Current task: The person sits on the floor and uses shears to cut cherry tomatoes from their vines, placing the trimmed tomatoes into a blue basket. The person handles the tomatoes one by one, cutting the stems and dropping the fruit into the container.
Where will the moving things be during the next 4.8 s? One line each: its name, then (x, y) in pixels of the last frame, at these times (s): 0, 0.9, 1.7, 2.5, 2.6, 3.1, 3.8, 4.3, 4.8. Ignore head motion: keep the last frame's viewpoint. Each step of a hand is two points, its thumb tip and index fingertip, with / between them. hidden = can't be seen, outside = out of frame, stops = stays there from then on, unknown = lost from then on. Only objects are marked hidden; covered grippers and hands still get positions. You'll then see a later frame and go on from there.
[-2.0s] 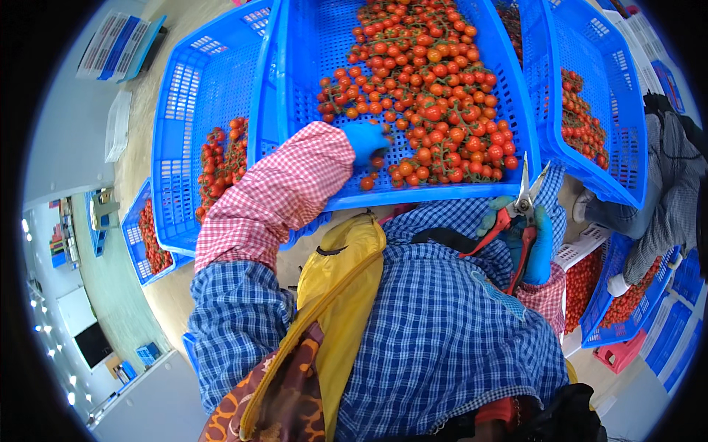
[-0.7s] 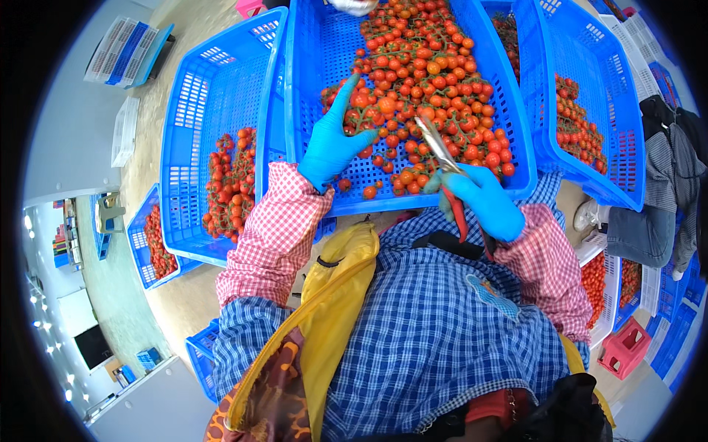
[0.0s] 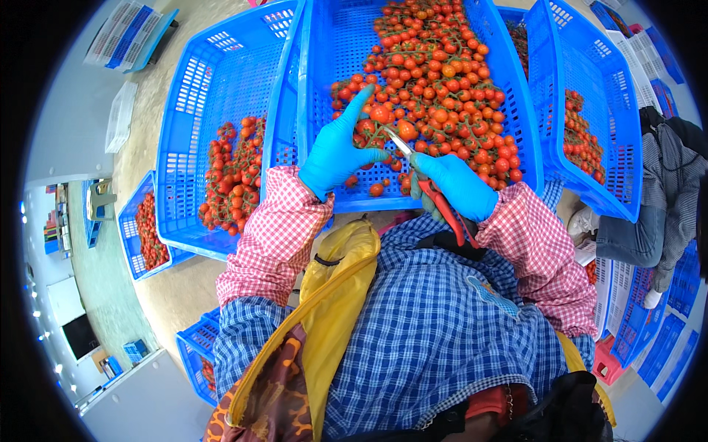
red-handled shears: (420, 171) (494, 207) (518, 226) (517, 223) (516, 223) (514, 222) (519, 226) (516, 227) (513, 226)
cherry tomato cluster: (373, 125) (196, 170) hidden hidden hidden hidden hidden hidden hidden
small cherry tomato sprig: (413, 181) (413, 181) (413, 181) (400, 182) (389, 172) (378, 176) stops
orange-red tomato cluster: hidden hidden hidden hidden hidden hidden (428, 171) (383, 122) hidden
left hand: (387, 156)/(371, 87) (187, 165)/(192, 142) (329, 121)/(332, 102) (390, 184)/(411, 178) (384, 169)/(403, 163) (378, 152)/(393, 150) (415, 165)/(434, 160) (376, 112)/(402, 116) (443, 138)/(472, 115)
right hand: (412, 159)/(418, 194) (508, 202)/(470, 212) (524, 229)/(499, 226) (525, 227)/(495, 226) (525, 227)/(495, 226) (521, 226)/(492, 225) (526, 230)/(497, 227) (523, 230)/(494, 228) (519, 230)/(490, 227)

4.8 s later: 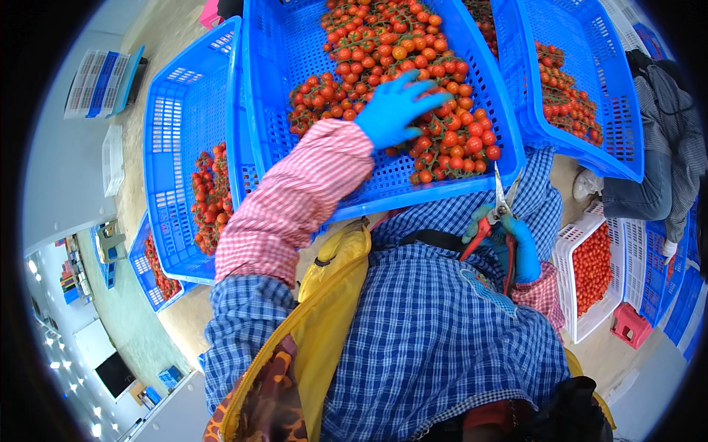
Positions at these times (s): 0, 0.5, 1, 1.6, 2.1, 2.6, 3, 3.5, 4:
red-handled shears: (501, 210) (499, 210) (469, 218) (472, 211) (472, 212) (490, 214) stops
cherry tomato cluster: hidden (394, 91) (381, 83) (293, 107) (206, 171) hidden hidden hidden hidden
cherry tomato sprig: hidden hidden hidden hidden hidden (405, 116) (309, 89) hidden hidden
left hand: (414, 125)/(439, 94) (381, 83)/(404, 79) (371, 88)/(366, 69) (274, 126)/(277, 99) (217, 179)/(204, 171) (392, 132)/(413, 107) (293, 104)/(305, 81) (361, 124)/(370, 114) (388, 138)/(394, 118)
right hand: (508, 215)/(477, 214) (505, 214)/(472, 215) (471, 234)/(442, 224) (480, 223)/(451, 218) (479, 224)/(451, 219) (494, 229)/(464, 218) (501, 222)/(470, 216) stops

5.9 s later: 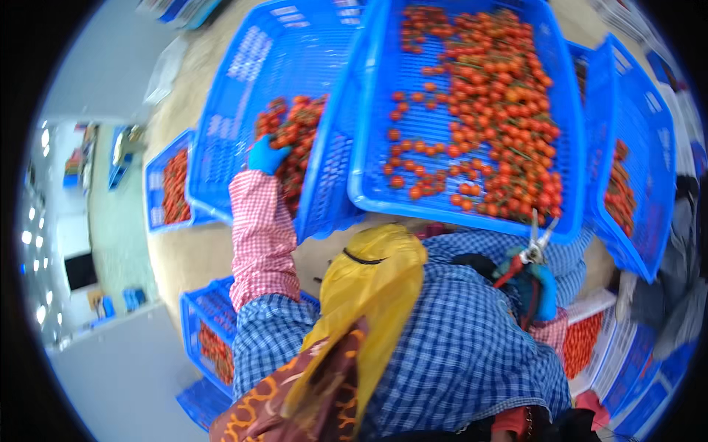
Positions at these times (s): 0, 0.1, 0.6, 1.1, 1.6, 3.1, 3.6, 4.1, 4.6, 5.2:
red-handled shears: (533, 253) (533, 255) (545, 266) (543, 262) (542, 261) (537, 260) (537, 260) (539, 259) (512, 224) (501, 223)
long cherry tomato cluster: hidden hidden hidden (470, 76) (446, 95) (501, 139) (475, 133) (472, 127) (484, 154) (471, 159)
left hand: (285, 138)/(274, 129) (290, 143)/(277, 132) (472, 90)/(467, 61) (466, 87)/(472, 54) (450, 95)/(447, 91) (476, 135)/(509, 98) (463, 92)/(508, 108) (469, 102)/(506, 120) (477, 196)/(495, 124) (468, 194)/(483, 127)
right hand: (536, 265)/(512, 253) (537, 267)/(514, 254) (547, 276)/(523, 259) (544, 272)/(521, 257) (543, 271)/(520, 257) (538, 271)/(513, 257) (536, 271)/(513, 255) (537, 269)/(514, 254) (502, 232)/(495, 234) (492, 225)/(487, 243)

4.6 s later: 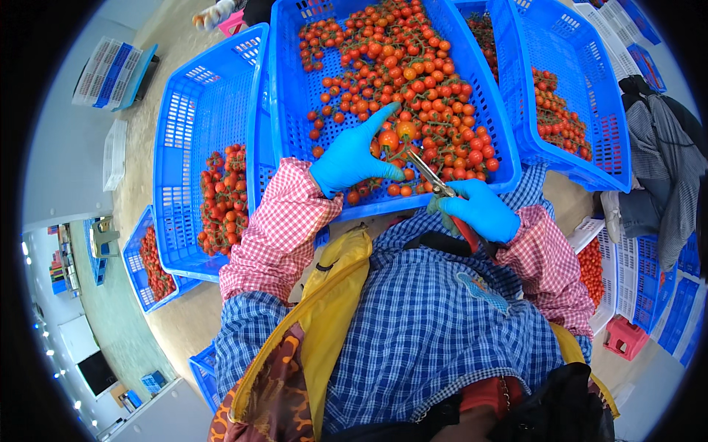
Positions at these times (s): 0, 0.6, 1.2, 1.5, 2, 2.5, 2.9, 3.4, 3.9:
red-handled shears: (445, 192) (434, 195) (463, 169) (495, 189) (518, 204) stops
long cherry tomato cluster: (394, 138) (386, 148) (277, 175) (213, 172) hidden hidden hidden hidden hidden
small red tomato cluster: hidden hidden hidden hidden hidden (364, 132) (362, 106) (206, 130) hidden
left hand: (401, 180)/(396, 107) (393, 181)/(388, 114) (253, 150)/(280, 134) (188, 161)/(207, 150) (251, 93)/(248, 85) (359, 140)/(359, 139) (363, 113)/(377, 101) (209, 128)/(205, 124) (422, 139)/(441, 116)
right hand: (435, 203)/(433, 208) (424, 201)/(430, 219) (471, 166)/(439, 183) (517, 174)/(475, 195) (534, 204)/(497, 202) (535, 203)/(496, 198) (534, 203)/(498, 200) (528, 203)/(492, 202) (530, 206)/(493, 204)

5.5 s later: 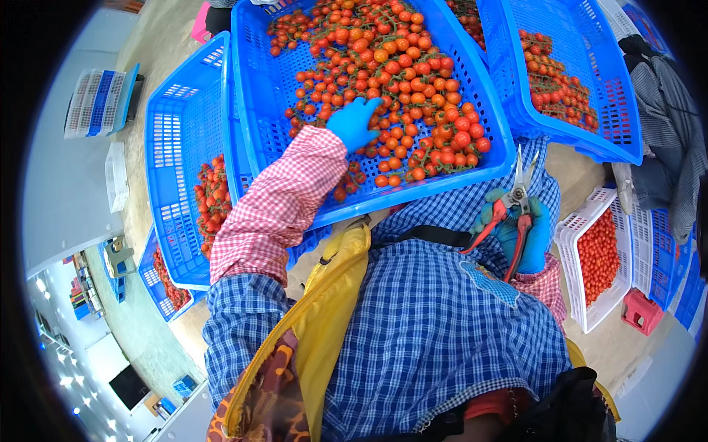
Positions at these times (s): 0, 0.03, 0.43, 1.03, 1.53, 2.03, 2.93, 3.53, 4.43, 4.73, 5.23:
red-handled shears: (517, 196) (518, 197) (518, 196) (524, 197) (527, 199) (525, 199) (522, 198) (523, 198) (531, 202) (483, 206) (402, 171)
cherry tomato sprig: hidden hidden (429, 160) (352, 125) (351, 135) hidden hidden hidden hidden hidden hidden
ripe red tomato cluster: (467, 130) (467, 130) (467, 130) (467, 130) (467, 130) (467, 130) (467, 130) (467, 130) (449, 104) (380, 105) (337, 117)
left hand: (368, 127)/(368, 103) (376, 131)/(377, 104) (419, 166)/(431, 145) (350, 128)/(361, 111) (340, 146)/(356, 128) (336, 124)/(338, 109) (335, 113)/(374, 123) (376, 133)/(373, 102) (448, 117)/(453, 101) (352, 89)/(379, 86) (322, 120)/(342, 96)
right hand: (535, 197)/(491, 196) (534, 198)/(490, 197) (536, 196)/(492, 196) (539, 196)/(497, 195) (542, 200)/(501, 197) (541, 199)/(499, 198) (538, 198)/(495, 199) (538, 198)/(495, 199) (546, 202)/(503, 199) (489, 209)/(453, 211) (390, 183)/(400, 201)

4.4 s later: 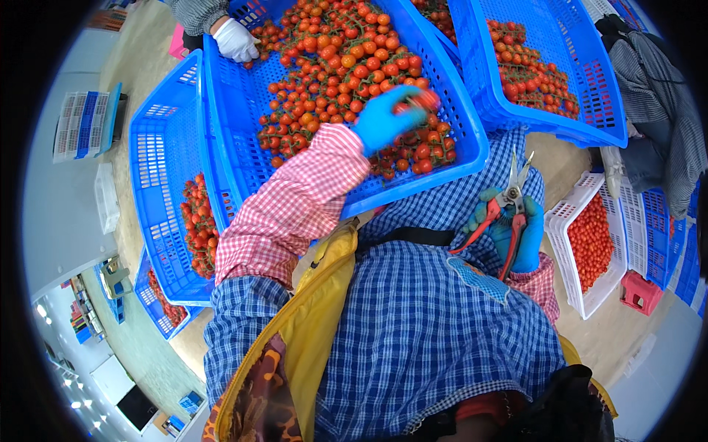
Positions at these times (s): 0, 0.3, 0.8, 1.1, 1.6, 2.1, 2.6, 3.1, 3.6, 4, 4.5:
red-handled shears: (512, 196) (461, 205) (375, 176) (379, 170) (383, 155) (430, 166) (508, 185) (514, 193) stops
ripe red tomato cluster: (420, 103) (350, 110) (309, 126) (311, 125) (277, 136) (194, 207) hidden hidden hidden hidden hidden
five-tomato cluster: hidden hidden hidden hidden hidden hidden hidden hidden (402, 144) (372, 156) (315, 139)
left hand: (421, 116)/(426, 99) (321, 97)/(349, 91) (291, 132)/(311, 105) (295, 129)/(315, 104) (256, 128)/(272, 110) (172, 184)/(188, 171) (215, 141)/(211, 145) (377, 164)/(399, 156) (394, 156)/(407, 122) (360, 157)/(367, 121) (289, 112)/(353, 116)
right hand: (528, 195)/(483, 195) (467, 208)/(431, 212) (364, 189)/(377, 206) (371, 184)/(384, 201) (380, 157)/(368, 179) (441, 153)/(406, 180) (525, 183)/(488, 183) (527, 190)/(485, 193) stops

